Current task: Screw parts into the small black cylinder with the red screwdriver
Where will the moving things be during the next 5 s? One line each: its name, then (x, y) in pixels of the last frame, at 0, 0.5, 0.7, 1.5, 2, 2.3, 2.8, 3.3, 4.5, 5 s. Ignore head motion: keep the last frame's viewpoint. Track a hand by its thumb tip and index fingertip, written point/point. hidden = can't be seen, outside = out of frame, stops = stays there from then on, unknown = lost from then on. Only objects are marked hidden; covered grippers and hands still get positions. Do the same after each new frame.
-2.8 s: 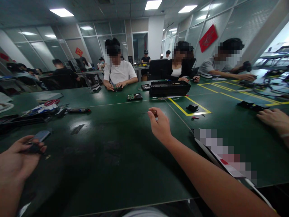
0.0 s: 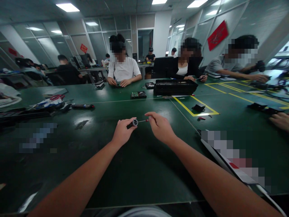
red screwdriver: (147, 121) (148, 121) (147, 122) (146, 120) (154, 118) (152, 118) (151, 118) (151, 121) (154, 118) (151, 118)
right hand: (150, 117)/(144, 115) (149, 117)/(146, 113) (148, 117)/(145, 118) (147, 118)/(147, 117) (159, 111)/(157, 114) (154, 112)/(152, 115) (153, 113)/(153, 114) (152, 113)/(149, 116) (157, 111)/(155, 115) (153, 112)/(152, 116)

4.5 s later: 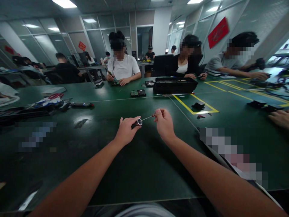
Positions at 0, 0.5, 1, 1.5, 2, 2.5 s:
right hand: (156, 109)/(154, 113) (152, 110)/(151, 114) (153, 112)/(149, 111) (157, 109)/(154, 112) (160, 108)/(157, 111) (161, 107)/(158, 109)

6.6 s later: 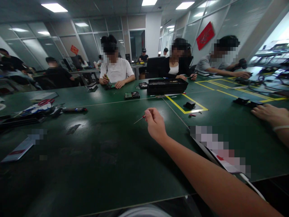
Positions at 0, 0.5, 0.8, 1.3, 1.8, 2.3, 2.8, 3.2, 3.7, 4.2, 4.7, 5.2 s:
small black cylinder with silver rim: hidden hidden hidden (81, 129) (130, 126) (130, 127) (130, 127) (128, 126) (129, 127) (129, 127) (128, 126) (126, 126)
red screwdriver: (144, 117) (144, 116) (144, 116) (144, 114) (144, 116) (143, 118) (140, 120) stops
right hand: (147, 111)/(144, 114) (146, 111)/(145, 114) (147, 111)/(145, 113) (145, 111)/(144, 109) (145, 111)/(144, 116) (144, 112)/(143, 115) (139, 115)/(146, 122) (141, 117)/(139, 117) (143, 114)/(141, 111) (139, 116)/(137, 115) (141, 116)/(139, 117) (141, 115)/(138, 119)

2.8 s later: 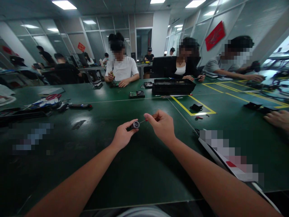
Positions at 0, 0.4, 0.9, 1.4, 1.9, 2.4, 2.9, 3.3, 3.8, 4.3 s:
right hand: (145, 114)/(152, 121) (147, 116)/(145, 116) (149, 113)/(147, 110) (146, 115)/(143, 114) (148, 115)/(145, 116) (147, 114)/(144, 118) (147, 115)/(144, 116) (145, 114)/(145, 118) (157, 111)/(154, 116) (155, 111)/(152, 115)

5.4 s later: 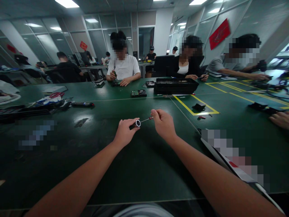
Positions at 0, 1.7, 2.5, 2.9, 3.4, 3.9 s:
red screwdriver: (151, 118) (158, 116) (152, 117) stops
right hand: (152, 110)/(150, 116) (164, 107)/(160, 114) (153, 109)/(153, 115) (154, 110)/(150, 114) (155, 111)/(152, 108) (156, 111)/(151, 112)

